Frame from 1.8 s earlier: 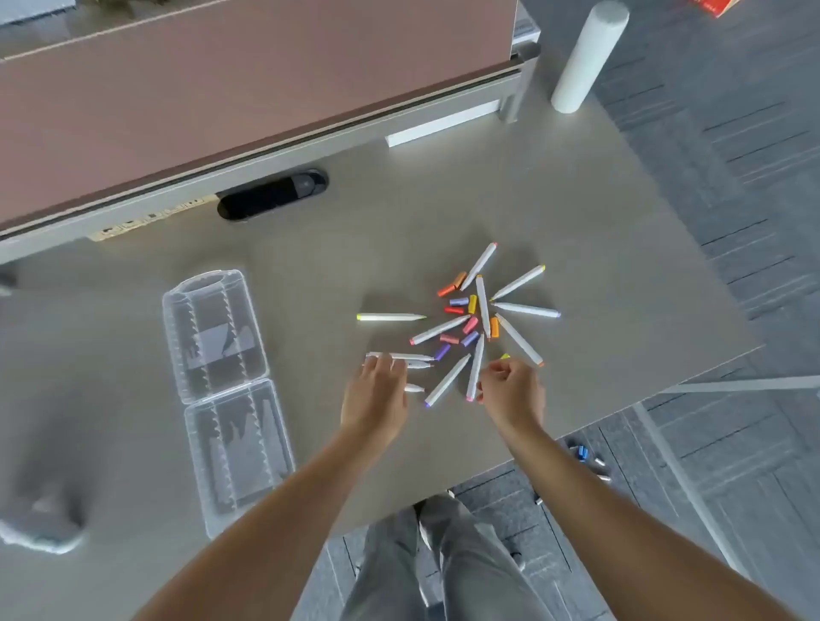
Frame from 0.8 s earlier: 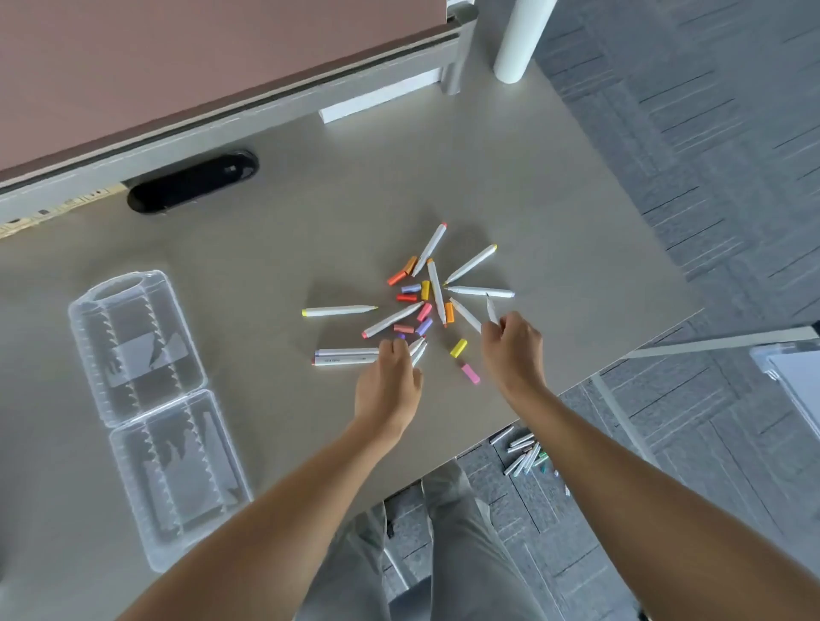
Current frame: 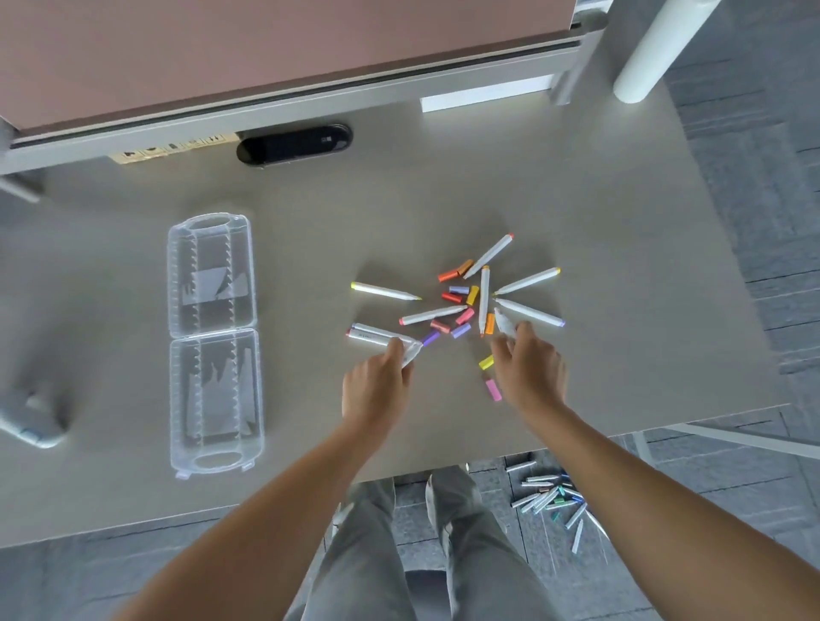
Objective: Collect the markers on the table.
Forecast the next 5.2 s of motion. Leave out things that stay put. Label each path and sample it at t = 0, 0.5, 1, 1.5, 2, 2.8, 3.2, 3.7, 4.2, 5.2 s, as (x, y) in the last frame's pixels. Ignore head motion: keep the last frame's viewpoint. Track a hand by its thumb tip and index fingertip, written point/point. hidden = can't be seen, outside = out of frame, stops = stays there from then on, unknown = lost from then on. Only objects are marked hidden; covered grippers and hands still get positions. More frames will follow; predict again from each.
bunch of white markers with red, purple and pink ends: (407, 353) (388, 344) (392, 345) (398, 336) (408, 325) (433, 303) (439, 306) (432, 303) (395, 296) (390, 280)
bunch of white markers with orange, yellow and lilac ends: (505, 325) (491, 324) (497, 325) (518, 324) (532, 302) (537, 288) (527, 272) (521, 287) (511, 284) (483, 313)
left hand: (403, 360)/(393, 357) (366, 358)/(372, 348) (383, 357)/(378, 350) (386, 342)/(391, 329) (406, 338)/(394, 340) (422, 313)/(424, 307) (426, 317)/(429, 305) (433, 317)/(417, 319) (395, 305)/(389, 312) (393, 294)/(379, 302)
right hand: (504, 333)/(516, 349) (487, 328)/(491, 339) (492, 333)/(494, 349) (517, 328)/(510, 348) (533, 315)/(535, 308) (537, 296)/(547, 299) (534, 275)/(538, 273) (531, 295)/(536, 282) (514, 289)/(529, 287) (512, 293)/(498, 299)

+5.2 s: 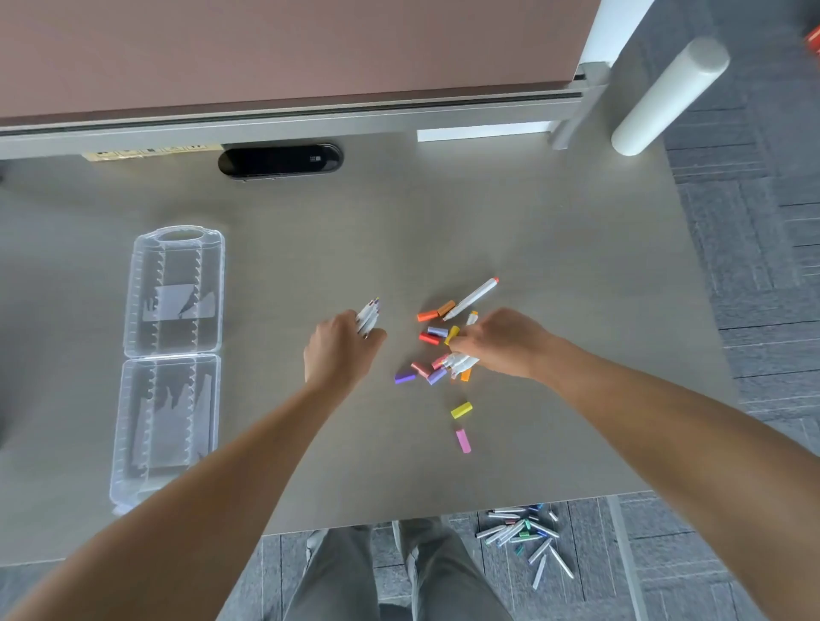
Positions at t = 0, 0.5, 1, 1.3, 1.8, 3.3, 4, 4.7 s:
bunch of white markers with red, purple and pink ends: (366, 319) (419, 321) (432, 308) (432, 313) (460, 321) (315, 361) (287, 416) (299, 410)
bunch of white markers with orange, yellow and lilac ends: (460, 360) (531, 308) (563, 318) (579, 323) (560, 321) (412, 382) (372, 430) (349, 428)
left hand: (368, 333)/(353, 341) (435, 318)/(439, 320) (462, 304)/(483, 315) (463, 330)/(457, 335) (469, 310)/(485, 315) (321, 385)/(324, 392) (300, 458)/(301, 463) (313, 453)/(303, 436)
right hand: (492, 341)/(476, 346) (527, 316)/(544, 318) (566, 322)/(575, 338) (583, 325)/(595, 343) (560, 319)/(552, 339) (381, 387)/(377, 395) (347, 449)/(348, 459) (340, 427)/(356, 446)

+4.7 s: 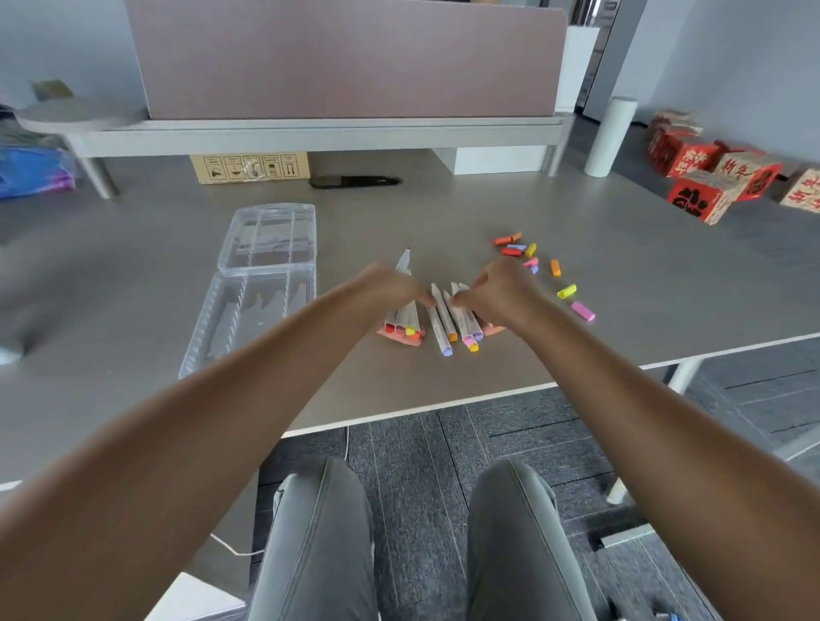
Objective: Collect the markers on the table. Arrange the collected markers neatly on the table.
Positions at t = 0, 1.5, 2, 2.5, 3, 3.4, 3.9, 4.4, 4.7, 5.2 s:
bunch of white markers with red, purple and pink ends: (402, 305) (415, 344) stops
handful of purple and red marker caps: (514, 251) (514, 251) (514, 251) (506, 260) (499, 258) (508, 267) (498, 266) (517, 266) (515, 275) (502, 250)
handful of yellow, orange and pink marker caps: (557, 277) (557, 277) (557, 277) (557, 277) (567, 281) (593, 268) hidden hidden hidden (585, 270)
left hand: (435, 312)/(417, 309) (492, 287)/(488, 288) (502, 268)/(494, 265) (512, 254)/(522, 253) (495, 245)/(503, 263) (513, 262)/(509, 266) (513, 247)/(534, 242) (537, 264)/(530, 275) (534, 265)/(527, 269) (508, 239)/(520, 236)
right hand: (456, 297)/(479, 305) (570, 298)/(575, 292) (583, 293)/(586, 299) (599, 283)/(578, 275) (556, 273)/(569, 280) (589, 262)/(573, 253) (578, 254)/(570, 258) (578, 251)/(569, 260) (602, 244)/(589, 256) (579, 265)/(567, 247)

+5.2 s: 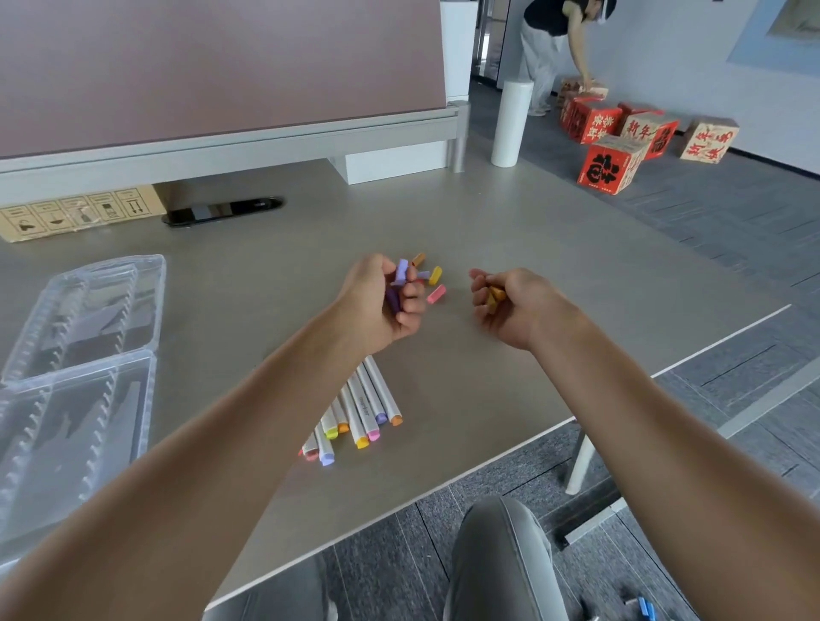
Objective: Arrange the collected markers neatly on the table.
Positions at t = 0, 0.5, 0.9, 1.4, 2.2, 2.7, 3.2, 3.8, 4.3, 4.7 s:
handful of purple and red marker caps: (398, 286) (372, 294) hidden hidden (378, 281) (393, 270) (391, 267) (389, 262) (373, 256) (359, 250)
handful of yellow, orange and pink marker caps: (496, 296) (464, 294) (439, 292) (497, 270) hidden hidden (472, 246) (478, 250) hidden hidden
left hand: (398, 279)/(408, 277) (380, 279)/(403, 267) (408, 260)/(387, 278) (421, 265)/(395, 278) (386, 265)/(389, 263) (386, 247)/(402, 248) (398, 253)/(383, 267) (395, 240)/(400, 244) (424, 267)/(412, 262) (406, 261)/(391, 272)
right hand: (488, 291)/(471, 274) (479, 285)/(454, 272) (433, 297)/(441, 293) (500, 257)/(484, 265) (443, 270)/(452, 270) (434, 265)/(452, 278) (468, 246)/(460, 242) (461, 231)/(465, 230) (459, 236)/(450, 239) (448, 241)/(435, 246)

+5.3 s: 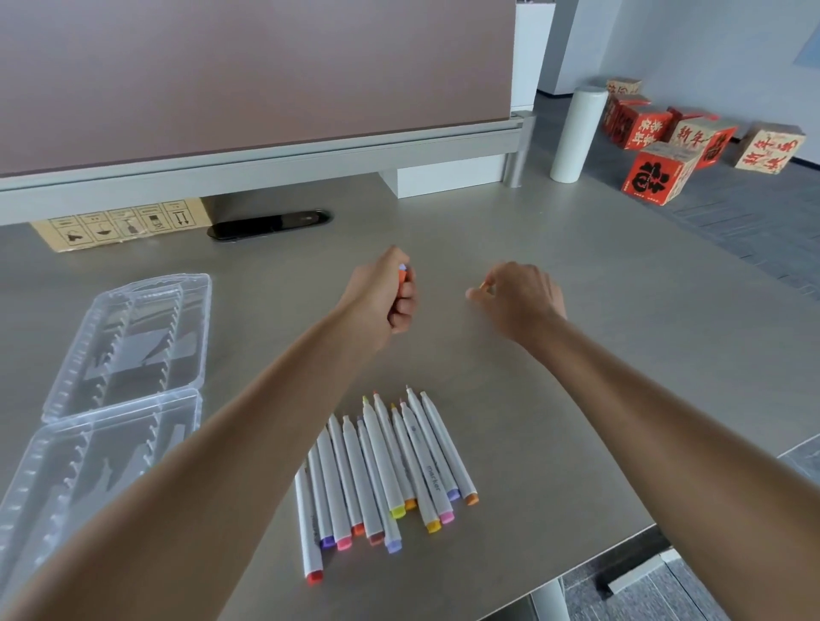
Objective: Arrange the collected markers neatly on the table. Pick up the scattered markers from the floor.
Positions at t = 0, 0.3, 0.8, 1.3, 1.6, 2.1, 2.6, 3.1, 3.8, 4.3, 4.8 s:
handful of purple and red marker caps: (402, 275) (357, 302) (317, 334) (335, 355) (338, 362) (338, 362) (338, 362) (338, 362) hidden hidden hidden
handful of yellow, orange and pink marker caps: hidden (476, 301) (421, 313) (397, 332) (384, 352) (384, 352) (384, 352) (384, 352) hidden hidden hidden
left hand: (406, 272)/(404, 275) (363, 281)/(368, 279) (315, 307)/(330, 301) (290, 300)/(336, 298) (297, 274)/(355, 299) (345, 310)/(400, 321) outside outside outside outside outside
right hand: (474, 288)/(491, 296) (466, 273)/(466, 288) (428, 298)/(406, 293) (420, 281)/(385, 294) (429, 281)/(385, 296) (540, 332)/(487, 338) outside outside outside outside outside

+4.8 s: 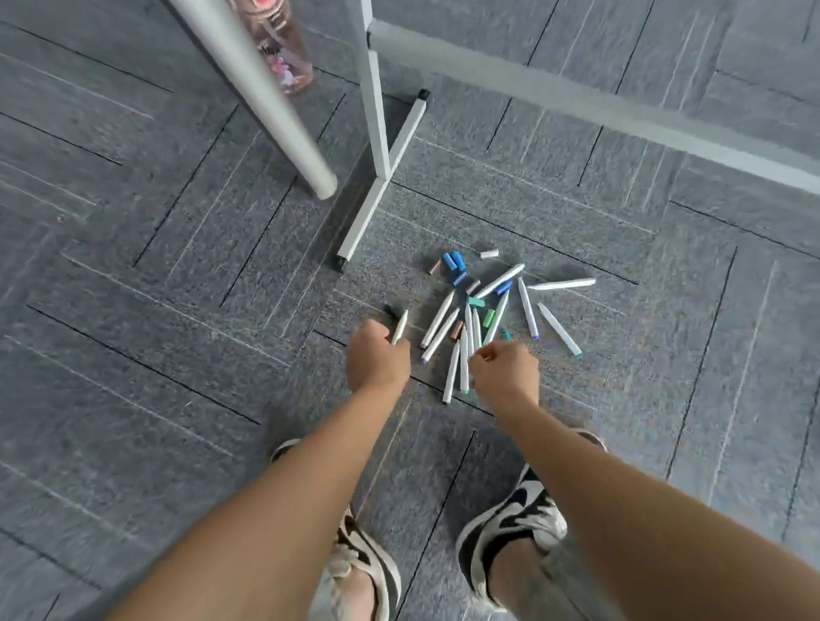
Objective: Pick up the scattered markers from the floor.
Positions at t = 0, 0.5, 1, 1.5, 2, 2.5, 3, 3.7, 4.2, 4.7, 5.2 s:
bunch of white markers with dark and grey ends: (400, 328) (416, 324) (440, 313) (432, 315) (438, 328) (437, 331) (439, 346) (445, 345) (491, 306) (517, 292) (496, 300)
bunch of white markers with green and teal ends: (471, 337) (473, 327) (473, 321) (504, 321) (499, 314) (497, 320) (527, 309) (519, 301) (579, 301) (579, 311) (548, 318)
left hand: (400, 339)/(389, 337) (415, 335)/(411, 330) (437, 319)/(426, 317) (434, 317)/(428, 328) (447, 335)/(435, 335) (451, 339)/(433, 350) (446, 348)/(443, 357) (456, 346)/(454, 364) (508, 309)/(513, 316) (536, 301)/(514, 301) (523, 306)/(521, 320)
right hand: (481, 361)/(471, 363) (478, 342)/(484, 358) (483, 338)/(485, 343) (502, 331)/(503, 343) (505, 323)/(505, 329) (492, 328)/(500, 344) (528, 322)/(528, 323) (512, 311)/(515, 329) (580, 314)/(582, 312) (574, 314)/(578, 326) (552, 326)/(560, 325)

